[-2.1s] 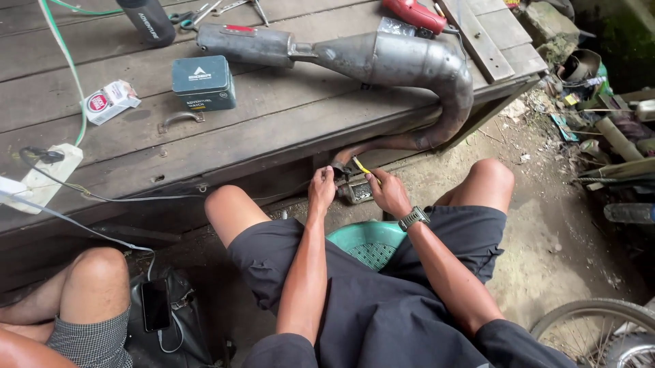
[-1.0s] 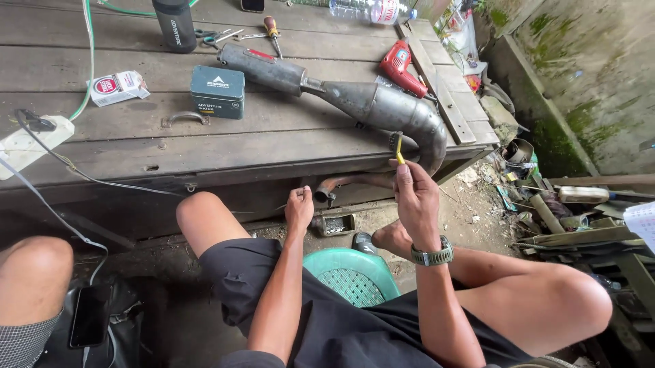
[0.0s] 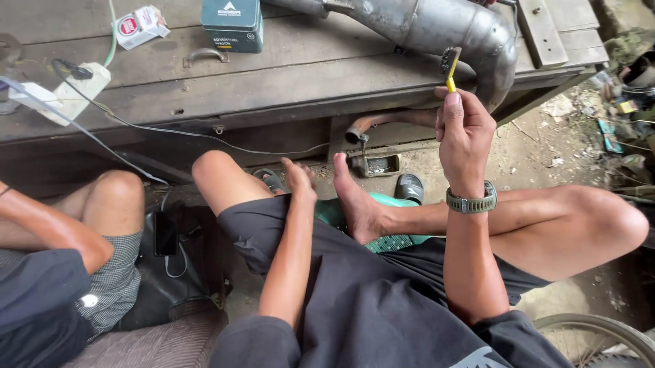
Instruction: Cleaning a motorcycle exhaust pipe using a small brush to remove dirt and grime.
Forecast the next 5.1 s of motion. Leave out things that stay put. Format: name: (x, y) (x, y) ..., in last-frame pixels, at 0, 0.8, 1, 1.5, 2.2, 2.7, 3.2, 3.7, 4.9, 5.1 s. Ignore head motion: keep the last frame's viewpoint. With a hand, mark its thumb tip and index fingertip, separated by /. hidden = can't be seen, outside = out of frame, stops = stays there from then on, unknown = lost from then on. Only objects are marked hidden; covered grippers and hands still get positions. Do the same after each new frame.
small yellow-handled brush: (451, 84) (395, 121) (387, 128) (371, 135) (368, 140) (372, 143) (382, 142) (373, 147) (376, 148) (385, 148)
left hand: (281, 157)/(301, 162) (310, 124)/(323, 127) (313, 136)/(317, 140) (322, 137)/(325, 143) (323, 134)/(330, 139) stops
right hand: (454, 94)/(435, 91) (400, 128)/(397, 122) (392, 136)/(391, 130) (378, 141)/(378, 136) (375, 141)/(377, 143) (375, 146)/(377, 147) (381, 144)/(383, 140) (370, 148)/(372, 149) (374, 148)/(374, 150) (378, 147)/(381, 149)

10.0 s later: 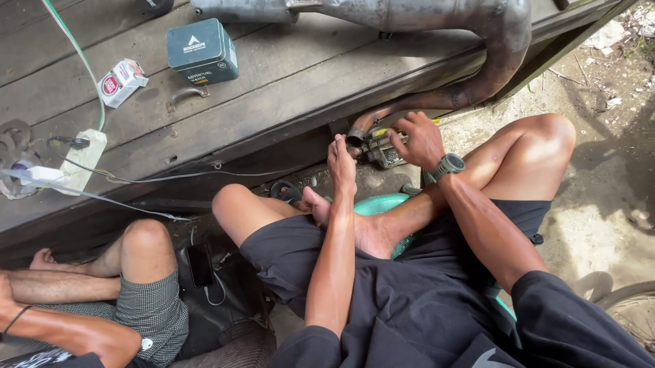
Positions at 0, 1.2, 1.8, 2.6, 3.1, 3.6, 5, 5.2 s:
small yellow-handled brush: (394, 130) (398, 125) (408, 128) (404, 129) (403, 132) (402, 135) (414, 128) (401, 138)
right hand: (389, 131)/(395, 129) (381, 135)/(386, 131) (391, 133)/(401, 132) (395, 130)/(400, 129) (393, 138)/(398, 136) (390, 145)/(396, 141) (398, 135)/(405, 134) (388, 150)/(396, 145)

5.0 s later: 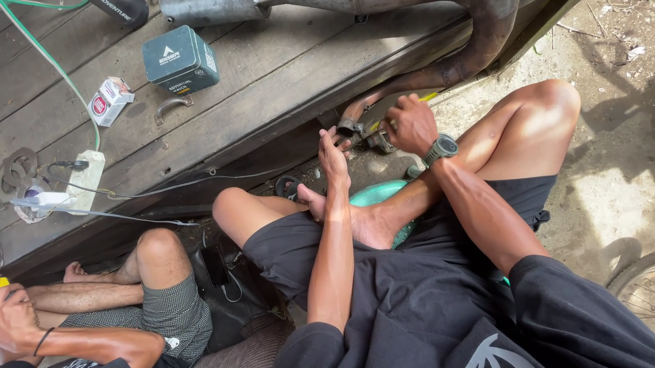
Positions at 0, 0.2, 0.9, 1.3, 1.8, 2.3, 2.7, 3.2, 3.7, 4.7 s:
small yellow-handled brush: (399, 113) (387, 125) (388, 121) (389, 120) (397, 116) (391, 120) (408, 119) (425, 121) (405, 109) (385, 117)
left hand: (322, 129)/(335, 127) (321, 129)/(335, 126) (323, 128)/(335, 125) (323, 129)/(335, 127) (323, 129)/(335, 126) (324, 126)/(336, 124) (222, 156)/(210, 145) (222, 235)/(201, 248) (219, 177)/(206, 167) (340, 127)/(334, 121)
right hand: (384, 122)/(392, 120) (375, 139)/(382, 134) (374, 133)/(381, 129) (376, 131)/(383, 126) (382, 122)/(389, 119) (379, 132)/(385, 127) (395, 121)/(400, 118) (417, 125)/(421, 119) (394, 117)/(398, 110) (375, 123)/(381, 119)

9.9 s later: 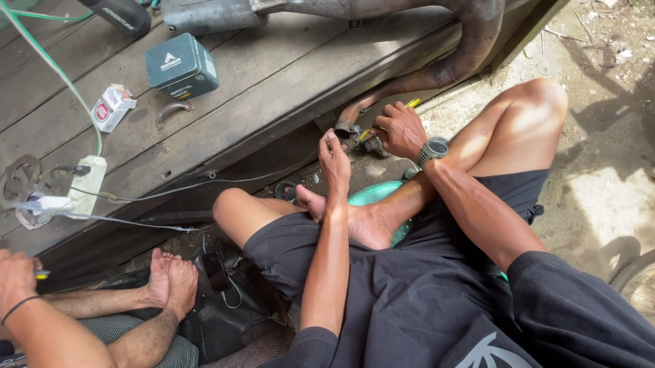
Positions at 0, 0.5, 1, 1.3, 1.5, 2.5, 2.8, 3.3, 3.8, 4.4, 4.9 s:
right hand: (373, 131)/(380, 129) (370, 134)/(378, 131) (370, 140)/(378, 135) (366, 137)/(375, 134) (364, 141)/(374, 136) (373, 137)/(382, 131) stops

